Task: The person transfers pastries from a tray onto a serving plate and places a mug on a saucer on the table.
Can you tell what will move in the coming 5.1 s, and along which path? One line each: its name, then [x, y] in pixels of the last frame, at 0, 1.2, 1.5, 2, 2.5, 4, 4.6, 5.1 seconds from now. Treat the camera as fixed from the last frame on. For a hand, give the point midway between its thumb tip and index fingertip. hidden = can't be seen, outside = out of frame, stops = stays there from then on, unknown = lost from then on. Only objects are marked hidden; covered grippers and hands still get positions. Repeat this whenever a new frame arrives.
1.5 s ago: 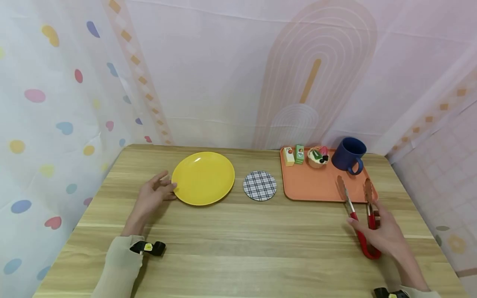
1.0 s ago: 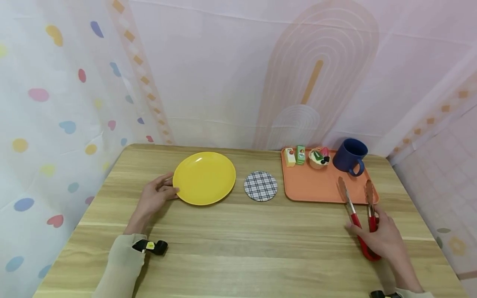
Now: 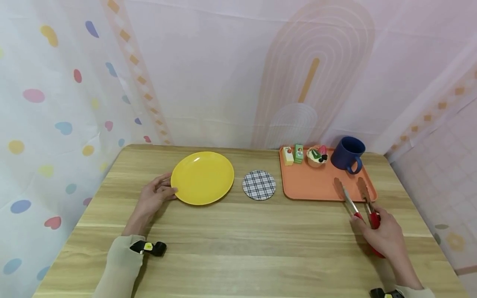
red-handled metal tongs: [364, 215] [352, 198] [348, 194] [342, 186] [337, 181] [331, 174] stops
right hand: [350, 210] [338, 197] [335, 193] [330, 187] [323, 181] [318, 176] [316, 179] [316, 181]

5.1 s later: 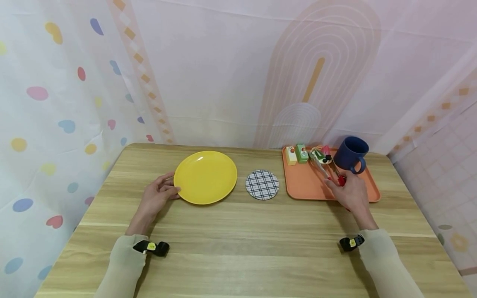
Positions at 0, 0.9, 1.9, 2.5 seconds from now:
red-handled metal tongs: [333, 174] [334, 173] [322, 173] [308, 174]
round fruit tart: [321, 156] [320, 153] [306, 151] [293, 151]
right hand: [319, 181] [321, 177] [307, 177] [294, 177]

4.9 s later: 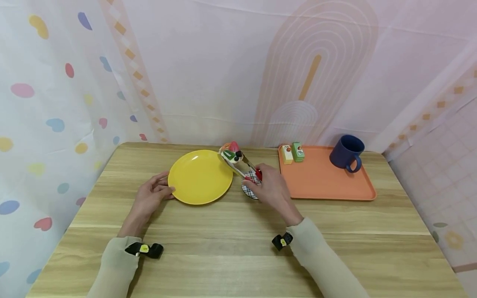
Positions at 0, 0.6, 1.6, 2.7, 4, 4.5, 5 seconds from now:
red-handled metal tongs: [252, 173] [237, 173] [229, 175] [237, 179] [262, 171] [276, 166] [284, 164]
round fruit tart: [232, 154] [217, 156] [211, 159] stops
right hand: [237, 175] [224, 176] [217, 175] [225, 180] [249, 172] [262, 167] [271, 163]

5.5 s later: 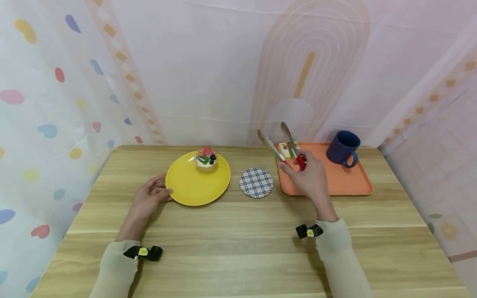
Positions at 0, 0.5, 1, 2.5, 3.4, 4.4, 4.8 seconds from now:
red-handled metal tongs: [291, 159] [303, 159] [310, 159] [309, 167] stops
right hand: [277, 159] [289, 160] [296, 161] [297, 169] stops

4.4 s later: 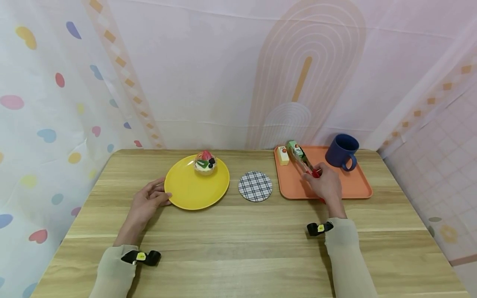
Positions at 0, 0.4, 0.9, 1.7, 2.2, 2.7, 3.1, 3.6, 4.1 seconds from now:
red-handled metal tongs: [309, 170] [309, 168] [308, 167] [301, 168] [295, 169] [288, 170] [283, 171] [278, 172] [273, 173]
green cake slice: [296, 150] [295, 148] [294, 145] [285, 145] [277, 147] [268, 149] [262, 150] [257, 150] [250, 151]
right hand: [297, 173] [297, 171] [295, 170] [287, 169] [281, 171] [274, 173] [269, 174] [265, 175] [259, 176]

